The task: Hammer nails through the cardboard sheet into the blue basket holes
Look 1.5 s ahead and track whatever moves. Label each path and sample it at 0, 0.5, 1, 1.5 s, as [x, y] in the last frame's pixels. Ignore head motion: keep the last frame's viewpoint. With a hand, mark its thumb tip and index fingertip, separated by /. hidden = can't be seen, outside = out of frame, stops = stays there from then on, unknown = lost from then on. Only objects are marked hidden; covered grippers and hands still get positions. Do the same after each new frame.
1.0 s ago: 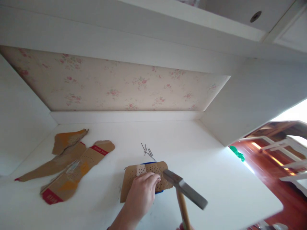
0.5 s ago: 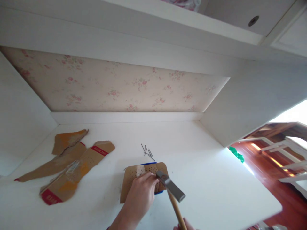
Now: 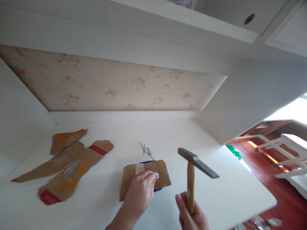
wooden-handled hammer: [191, 179] [178, 172] stops
left hand: [156, 177]/[160, 180] [157, 180]/[160, 183] [158, 179]/[161, 184] [156, 179]/[160, 186]
right hand: [177, 196]/[181, 212] [166, 177]/[172, 185] stops

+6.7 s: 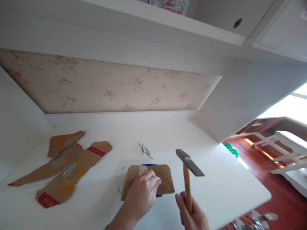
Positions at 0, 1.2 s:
perforated cardboard sheet: [148, 179] [158, 181]
left hand: [158, 180]/[160, 188] [171, 185]/[174, 190]

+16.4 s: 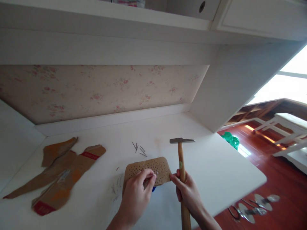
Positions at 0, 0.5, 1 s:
left hand: [154, 177]/[154, 176] [155, 176]/[156, 176] [159, 175]/[165, 170]

